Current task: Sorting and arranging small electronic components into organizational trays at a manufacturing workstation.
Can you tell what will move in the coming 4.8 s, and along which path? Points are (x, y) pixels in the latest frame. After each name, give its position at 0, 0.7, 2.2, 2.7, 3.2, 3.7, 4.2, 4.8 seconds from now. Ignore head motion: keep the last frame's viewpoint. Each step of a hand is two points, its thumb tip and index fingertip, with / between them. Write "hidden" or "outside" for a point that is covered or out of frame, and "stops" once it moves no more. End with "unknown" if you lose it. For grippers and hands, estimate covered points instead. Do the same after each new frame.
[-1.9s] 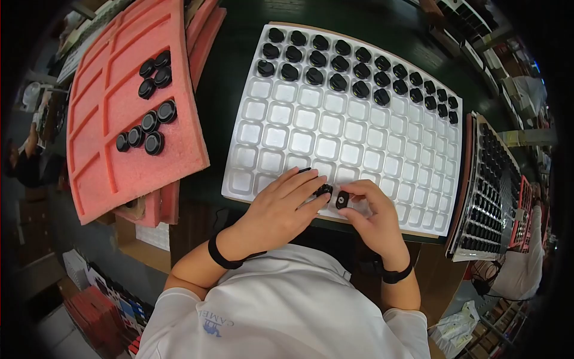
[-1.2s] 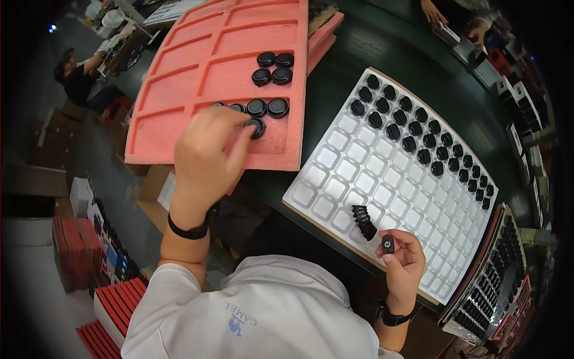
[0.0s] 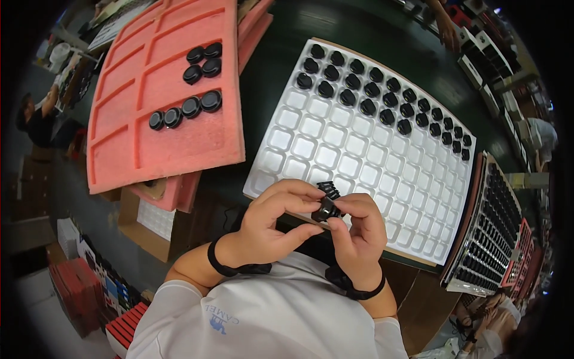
round black watch case: (322, 212) (317, 209) (317, 215) (331, 203) (421, 137) stops
small black oval cover with logo: (333, 210) (350, 212) (327, 215) (341, 206) hidden hidden hidden hidden
small black oval cover with logo: hidden hidden hidden hidden hidden (344, 209) (356, 210) (363, 215)
left hand: (317, 230)/(314, 205) (312, 226)/(323, 195) (313, 232)/(317, 195) (318, 217)/(324, 185) (314, 197)/(321, 177) (315, 208)/(328, 190) (323, 221)/(341, 207) (205, 163)/(209, 147)
right hand: (326, 220)/(339, 204) (367, 201)/(345, 200) (328, 224)/(340, 198) (343, 215)/(348, 195) (424, 141)/(428, 132) (394, 174)/(403, 155) (352, 223)/(357, 202) (371, 221)/(365, 204)

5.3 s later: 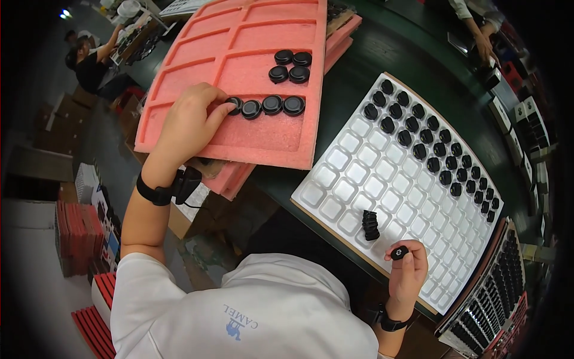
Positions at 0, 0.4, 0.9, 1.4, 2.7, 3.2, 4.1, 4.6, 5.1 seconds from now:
round black watch case: (233, 106) (244, 134) (358, 234) (356, 235) hidden (358, 238) (466, 200) stops
small black oval cover with logo: (399, 253) (391, 253) (368, 238) (375, 243) (365, 240) (362, 242) hidden hidden hidden
left hand: (226, 106)/(220, 101) (245, 147)/(248, 121) (349, 249)/(356, 225) (347, 248)/(363, 221) unknown
right hand: (409, 254)/(401, 245) (402, 256)/(396, 245) (360, 246)/(377, 233) (372, 246)/(375, 233) (360, 247)/(375, 225) (360, 247)/(374, 227) (465, 205)/(470, 199) (453, 211)/(463, 200) (373, 246)/(382, 236)

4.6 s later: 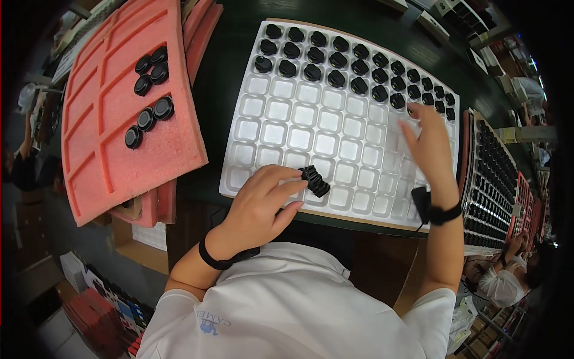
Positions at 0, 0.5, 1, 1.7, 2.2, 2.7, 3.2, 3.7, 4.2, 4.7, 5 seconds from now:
round black watch case: (134, 136) (134, 136) (134, 136) (134, 136) (124, 137) (305, 205) (303, 210) (290, 204) (297, 213) stops
small black oval cover with logo: (323, 190) (325, 189) (345, 193) (345, 201) (354, 201) (328, 213) (312, 206) (318, 202) (308, 210) stops
left hand: (294, 203)/(303, 184) (303, 207)/(319, 191) unknown
right hand: (404, 124)/(410, 109) (330, 198)/(334, 185) (347, 201)/(351, 186) (349, 206)/(345, 191) (353, 209)/(351, 192) (326, 222)/(330, 195) (311, 208)/(311, 190) (327, 199)/(317, 182) (309, 205)/(306, 186) (312, 211)/(310, 187) (310, 225)/(306, 190)

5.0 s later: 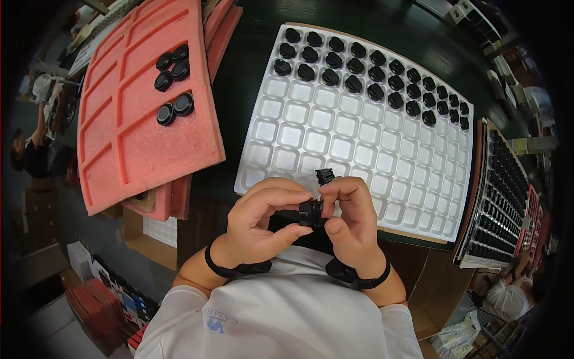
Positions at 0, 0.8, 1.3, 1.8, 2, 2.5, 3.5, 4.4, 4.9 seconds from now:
round black watch case: (309, 214) (433, 127) (443, 126) stops
round black watch case: (166, 114) (166, 114) (166, 114) (166, 114) (166, 114) (166, 114) (188, 143) (309, 206) (303, 209)
small black oval cover with logo: hidden hidden (339, 191) (340, 191) (343, 193) (355, 199) (346, 215) (325, 210) (321, 215)
left hand: (307, 233)/(306, 193) (302, 209)/(305, 177) (305, 210)/(311, 183) (318, 216)/(332, 195) (318, 214)/(331, 194) (276, 232)/(288, 205) (193, 161)/(183, 138) (308, 224)/(307, 187) (305, 224)/(307, 191)
right hand: (323, 226)/(321, 192) (433, 135)/(438, 125) (443, 128)/(448, 120) (343, 204)/(348, 188) (348, 204)/(353, 189) (353, 211)/(360, 192) (345, 224)/(351, 204) (312, 216)/(321, 191) (309, 216)/(317, 200)

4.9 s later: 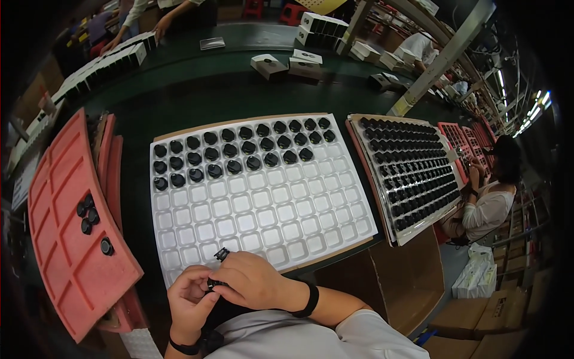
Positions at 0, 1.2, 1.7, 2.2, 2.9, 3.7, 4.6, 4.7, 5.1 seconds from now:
round black watch case: (211, 285) (213, 284) (208, 272) (212, 273) (212, 281) (204, 281) (325, 148) (325, 149) (304, 160)
small black oval cover with logo: (219, 285) (243, 272) (231, 262) (214, 269) (216, 277) (214, 279) hidden hidden hidden
left hand: (219, 295)/(209, 272) (208, 291)/(212, 265) (209, 280)/(212, 257) (226, 285)/(210, 264) (227, 294)/(213, 271) (223, 296)/(211, 266) (210, 281)/(204, 264) (212, 281)/(207, 264) (227, 279)/(226, 262)
right hand: (219, 288)/(213, 275) (251, 249)/(233, 261) (248, 240)/(231, 252) (228, 265)/(220, 256) (234, 267)/(221, 260) (226, 289)/(220, 267) (329, 150)/(331, 141) (328, 150)/(330, 139) (258, 261)/(248, 246)

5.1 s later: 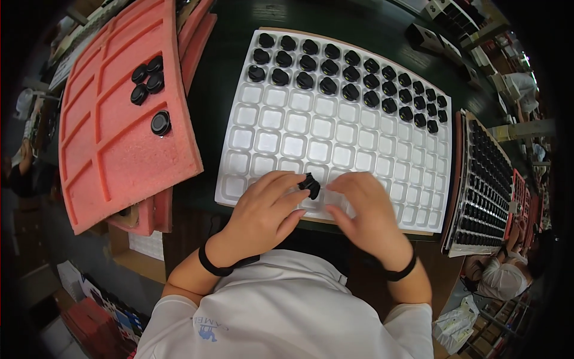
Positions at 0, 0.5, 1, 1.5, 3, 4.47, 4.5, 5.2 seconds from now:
round black watch case: (161, 123) (161, 123) (161, 123) (168, 127) (295, 205) (300, 220) (299, 219) (300, 210)
small black oval cover with logo: (315, 191) (331, 191) (342, 197) (335, 207) (328, 211) (312, 214) (317, 215) (309, 211)
left hand: (296, 211)/(306, 192) (299, 211)/(311, 191) (182, 184)/(181, 161) (160, 134)/(154, 121) (290, 222)/(299, 189) (296, 235)/(298, 201) (296, 235)/(297, 201) (297, 226)/(297, 190)
right hand: (338, 204)/(338, 184) (335, 201)/(331, 181) (345, 199)/(339, 181) (341, 209)/(336, 196) (344, 203)/(333, 192) (310, 220)/(311, 192) (312, 220)/(313, 192) (317, 217)/(318, 197)

